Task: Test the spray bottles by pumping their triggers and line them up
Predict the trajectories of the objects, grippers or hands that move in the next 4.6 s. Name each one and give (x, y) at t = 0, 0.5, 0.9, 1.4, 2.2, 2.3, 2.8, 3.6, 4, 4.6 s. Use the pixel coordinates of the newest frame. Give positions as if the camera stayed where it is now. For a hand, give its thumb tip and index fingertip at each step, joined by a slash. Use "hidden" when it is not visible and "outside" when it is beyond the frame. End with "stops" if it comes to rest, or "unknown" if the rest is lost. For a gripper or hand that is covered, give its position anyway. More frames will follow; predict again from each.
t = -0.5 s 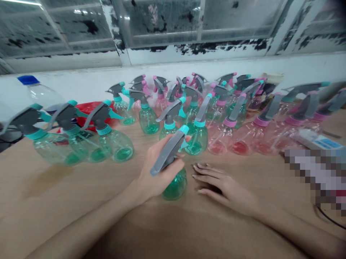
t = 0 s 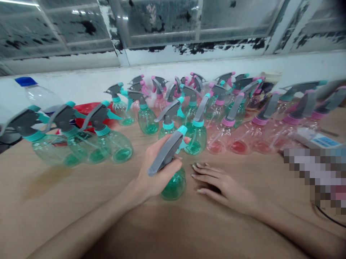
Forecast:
green spray bottle: (172, 171) (172, 175) (173, 176) (176, 174) (138, 152) (139, 146) (140, 140) (139, 137) stops
green spray bottle: (169, 131) (169, 131) (169, 131) (169, 131) (169, 131) (169, 131) (169, 131) (169, 131) (168, 137) (171, 160)
left hand: (178, 160)/(188, 144) (179, 162)/(188, 152) (181, 161)/(185, 157) (185, 158)/(188, 146) (118, 181)/(117, 171) (122, 183)/(125, 176) (127, 187)/(131, 183) (129, 184)/(132, 178) (127, 180)/(129, 176) (143, 178)/(142, 168)
right hand: (201, 193)/(191, 178) (201, 193)/(191, 178) (200, 200)/(190, 176) (169, 204)/(176, 165) (134, 163)/(144, 143) (136, 158)/(146, 139) (138, 150)/(149, 136) (171, 152)/(175, 141) (164, 144)/(175, 125) (168, 176)/(175, 150)

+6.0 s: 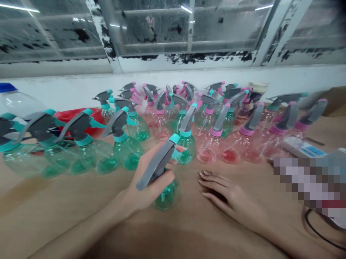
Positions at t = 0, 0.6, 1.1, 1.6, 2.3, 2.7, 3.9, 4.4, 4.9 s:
left hand: (173, 171)/(183, 151) (172, 173)/(179, 163) (173, 170)/(184, 153) (174, 170)/(183, 152) (173, 171)/(178, 165) (174, 173)/(184, 156) (174, 172)/(178, 166) (173, 171)/(176, 172) (173, 170)/(176, 169)

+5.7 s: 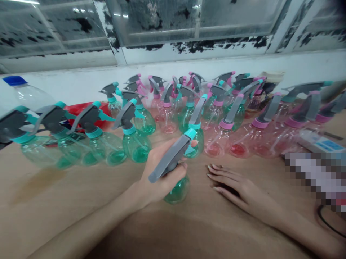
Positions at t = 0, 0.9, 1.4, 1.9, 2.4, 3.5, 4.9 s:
green spray bottle: (175, 175) (175, 175) (175, 174) (179, 174) (182, 181) (163, 142) (164, 135)
left hand: (184, 165)/(196, 151) (185, 167)/(194, 153) (186, 165)/(194, 151) (191, 159)/(193, 142) (201, 166)/(187, 140) (152, 185)/(153, 178) (152, 181)/(152, 174)
right hand: (218, 189)/(207, 177) (217, 189)/(206, 177) (217, 189)/(206, 176) (216, 189)/(205, 177) (196, 210)/(196, 172) (157, 154)/(172, 132) (196, 139)/(203, 133)

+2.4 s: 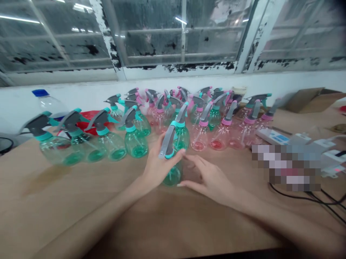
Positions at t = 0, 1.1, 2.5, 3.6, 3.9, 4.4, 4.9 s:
green spray bottle: (171, 161) (158, 139) (158, 134) stops
green spray bottle: (181, 132) (181, 132) (181, 132) (179, 132) (180, 133) (181, 143) (180, 150)
left hand: (183, 149)/(174, 133) (148, 171)/(149, 166) (149, 168)/(149, 164) (150, 172)/(150, 167) (150, 171)/(149, 166) (150, 169)/(151, 168) (167, 157)/(164, 153)
right hand: (182, 183)/(182, 157) (153, 149)/(164, 132) (182, 135)/(188, 131) (174, 134)/(184, 126) (174, 136)/(184, 130) (173, 148)/(185, 139) (171, 159)/(180, 141)

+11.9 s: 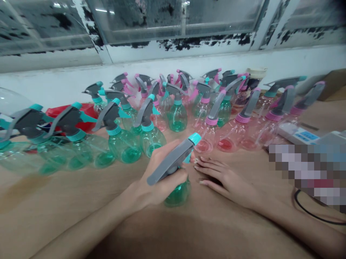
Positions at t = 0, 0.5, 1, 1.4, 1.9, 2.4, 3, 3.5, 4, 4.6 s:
green spray bottle: (176, 177) (178, 176) (177, 176) (177, 180) (181, 179) (190, 180) (182, 144) (179, 134) stops
left hand: (184, 171)/(188, 167) (185, 167)/(188, 166) (186, 168)/(189, 160) (187, 170)/(187, 165) (189, 162)/(189, 157) (210, 162)/(200, 131) (167, 188)/(171, 180) (175, 198)/(181, 185) (174, 196)/(181, 183) (174, 194)/(180, 182)
right hand: (202, 183)/(193, 168) (203, 183)/(194, 168) (203, 183)/(194, 168) (202, 182)/(194, 168) (204, 183)/(197, 162) (180, 205)/(187, 164) (178, 156)/(190, 134) (175, 145)/(187, 122) (196, 151)/(196, 138) (204, 135)/(219, 114)

